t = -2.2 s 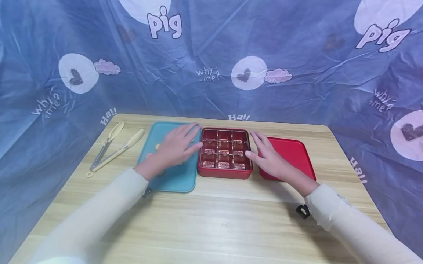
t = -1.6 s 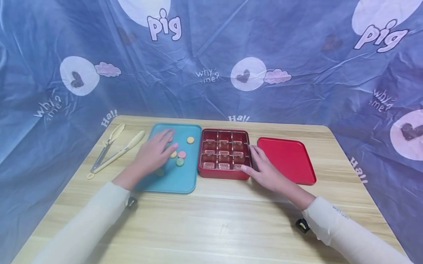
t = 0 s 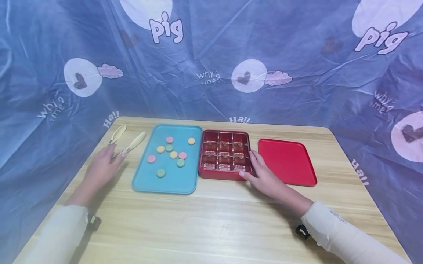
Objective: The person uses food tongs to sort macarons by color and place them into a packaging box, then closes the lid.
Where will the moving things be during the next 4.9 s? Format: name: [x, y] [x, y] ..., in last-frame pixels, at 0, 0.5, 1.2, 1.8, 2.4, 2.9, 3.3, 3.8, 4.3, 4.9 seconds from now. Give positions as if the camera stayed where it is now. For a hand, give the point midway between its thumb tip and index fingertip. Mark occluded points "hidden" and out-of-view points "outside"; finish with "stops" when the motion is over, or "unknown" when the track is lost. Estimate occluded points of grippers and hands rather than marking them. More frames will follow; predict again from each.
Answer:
cream and steel food tongs: [117, 150] [116, 151] [116, 151] [116, 151] [115, 150] [115, 150] [116, 150] [126, 145] [138, 144] [157, 145]
left hand: [120, 148] [114, 153] [115, 153] [112, 150] [112, 153] [113, 156] [111, 154] [120, 149] [135, 147] [152, 149]

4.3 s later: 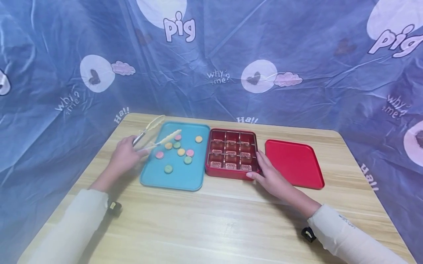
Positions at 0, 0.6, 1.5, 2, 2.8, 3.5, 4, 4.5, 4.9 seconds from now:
cream and steel food tongs: [148, 140] [166, 141] [171, 145] [173, 145] [175, 145] [173, 146] [176, 150] [183, 155] [186, 159]
yellow macaron: [199, 139] [199, 139] [199, 139] [199, 139] [199, 139] [197, 140] [201, 145] [212, 152] [216, 157]
left hand: [144, 143] [161, 146] [166, 147] [169, 146] [171, 146] [168, 148] [168, 152] [176, 159] [180, 161]

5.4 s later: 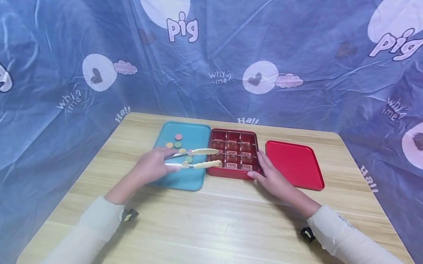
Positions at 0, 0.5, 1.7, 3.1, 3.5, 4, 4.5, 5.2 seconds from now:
cream and steel food tongs: [188, 158] [183, 157] [159, 159] [158, 158] [157, 158] [158, 157] [168, 150] [185, 147]
yellow macaron: [182, 151] [182, 151] [182, 151] [182, 151] [182, 151] [183, 149] [194, 143] [212, 143]
left hand: [181, 160] [175, 160] [152, 162] [150, 160] [149, 161] [150, 159] [161, 153] [178, 148]

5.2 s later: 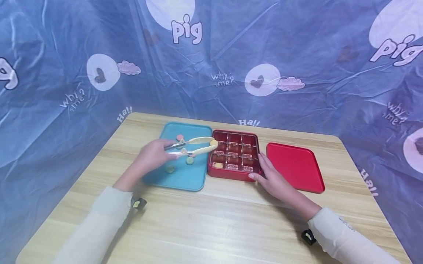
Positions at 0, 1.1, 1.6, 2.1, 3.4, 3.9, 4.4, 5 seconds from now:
cream and steel food tongs: [187, 147] [195, 147] [193, 146] [181, 147] [153, 151] [152, 152] [151, 153] [147, 153]
yellow macaron: [214, 144] [220, 152] stops
left hand: [181, 149] [188, 149] [186, 148] [175, 149] [146, 153] [145, 154] [144, 155] [139, 155]

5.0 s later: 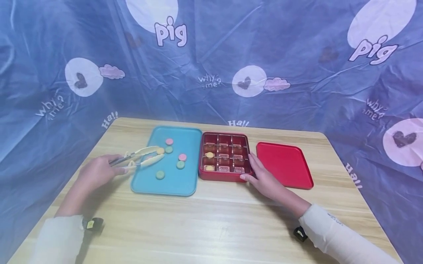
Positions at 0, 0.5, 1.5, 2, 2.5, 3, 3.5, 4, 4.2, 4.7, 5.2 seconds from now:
cream and steel food tongs: [134, 159] [134, 159] [140, 154] [150, 151] [162, 147] [173, 143] [178, 141] [172, 144] [172, 145] stops
yellow macaron: [161, 150] [161, 152] [166, 146] [177, 141] [188, 140] [199, 137] [196, 146] stops
left hand: [126, 162] [126, 163] [131, 158] [145, 153] [155, 150] [167, 145] [172, 143] [165, 146] [164, 147] stops

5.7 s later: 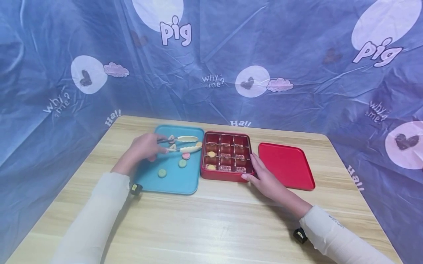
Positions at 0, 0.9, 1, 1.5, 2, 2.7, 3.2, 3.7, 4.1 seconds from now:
cream and steel food tongs: [176, 144] [174, 144] [174, 144] [172, 145] [167, 143] [177, 136] [183, 136] stops
yellow macaron: [199, 144] [198, 144] [198, 144] [196, 144] [193, 140] [203, 134] [211, 135] [213, 135] [212, 142]
left hand: [169, 145] [166, 145] [166, 145] [164, 146] [160, 145] [170, 139] [177, 136] [180, 137] [181, 137]

